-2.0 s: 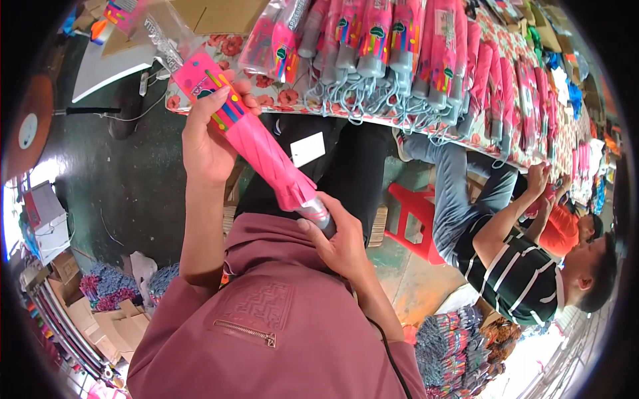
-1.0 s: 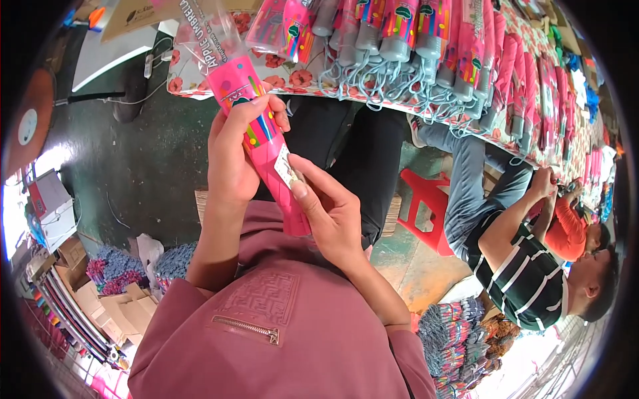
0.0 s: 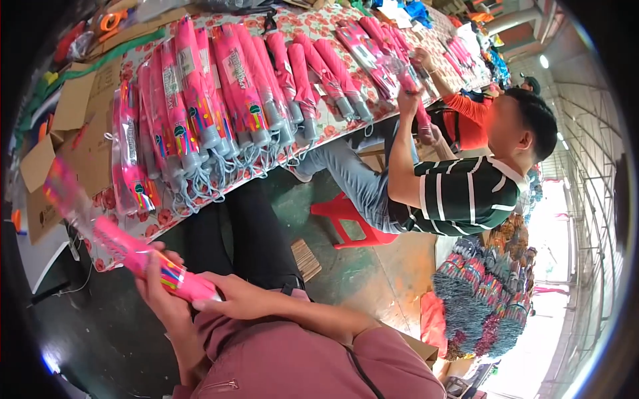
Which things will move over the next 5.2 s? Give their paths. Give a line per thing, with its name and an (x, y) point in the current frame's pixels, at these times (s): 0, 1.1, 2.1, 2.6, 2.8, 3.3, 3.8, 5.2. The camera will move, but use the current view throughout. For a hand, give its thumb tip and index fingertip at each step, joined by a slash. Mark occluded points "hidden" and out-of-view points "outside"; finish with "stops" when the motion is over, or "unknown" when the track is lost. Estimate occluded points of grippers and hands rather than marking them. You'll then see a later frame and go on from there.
pink folded umbrella with grey handle: (165, 271) (152, 260) (159, 263) (157, 269) (148, 254) (145, 238) (221, 105) (204, 65)
clear and pink printed plastic sleeve: (108, 234) (98, 242) (113, 247) (123, 254) (138, 251) (139, 233) (216, 98) (201, 59)
left hand: (151, 257)/(142, 241) (128, 246)/(123, 233) (156, 254)/(148, 234) (149, 255)/(139, 234) (167, 256)/(154, 236) (185, 252)/(170, 225) (188, 245)/(191, 225) (153, 215)/(149, 206)
right hand: (205, 303)/(206, 293) (212, 288)/(212, 275) (220, 292)/(212, 267) (225, 310)/(216, 285) (227, 306)/(221, 283) (213, 295)/(200, 250) (238, 181)/(251, 151) (218, 93)/(221, 71)

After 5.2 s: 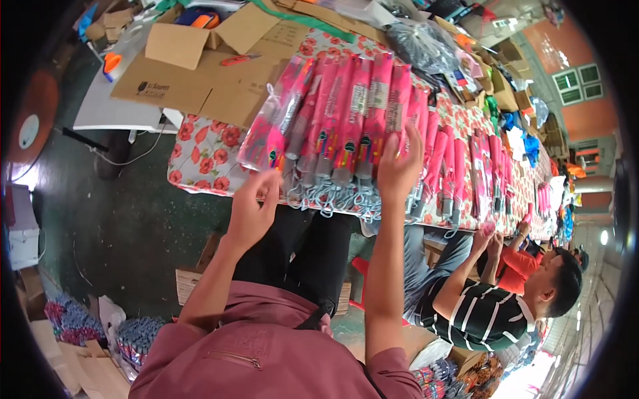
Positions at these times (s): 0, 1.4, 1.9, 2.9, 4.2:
pink folded umbrella with grey handle: (396, 112) (396, 131) stops
clear and pink printed plastic sleeve: (397, 106) (398, 124) stops
pink folded umbrella with grey handle: (447, 175) (447, 175) (450, 172) (432, 209) (318, 224)
clear and pink printed plastic sleeve: hidden (279, 84) (260, 153) (283, 174) (309, 129)
left hand: (279, 187)/(280, 177) (254, 85)/(257, 85) (233, 185)/(236, 180) (255, 181)/(264, 166) (283, 108)/(298, 111)
right hand: (394, 143)/(406, 128) (365, 238)/(366, 229) (440, 208)/(453, 202) (394, 252)/(394, 251) (349, 299)/(358, 288)

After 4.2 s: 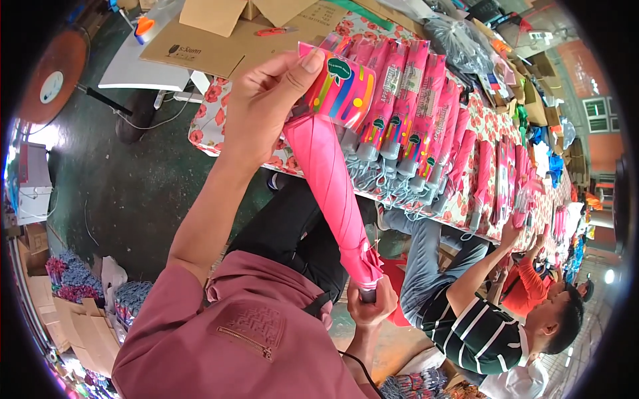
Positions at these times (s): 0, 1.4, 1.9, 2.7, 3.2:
pink folded umbrella with grey handle: (334, 199) (293, 194) (285, 186) (273, 219) (284, 214)
clear and pink printed plastic sleeve: (337, 85) (286, 102) (252, 120) (255, 154) (273, 163)
left hand: (313, 60)/(328, 67) (273, 127)/(315, 106) (265, 145)/(272, 131) (267, 164)/(278, 157) (281, 172)/(292, 172)
right hand: (356, 283)/(367, 272) (309, 290)/(298, 282) (311, 252)/(312, 242) (301, 229)/(292, 216) (279, 245)/(288, 223)

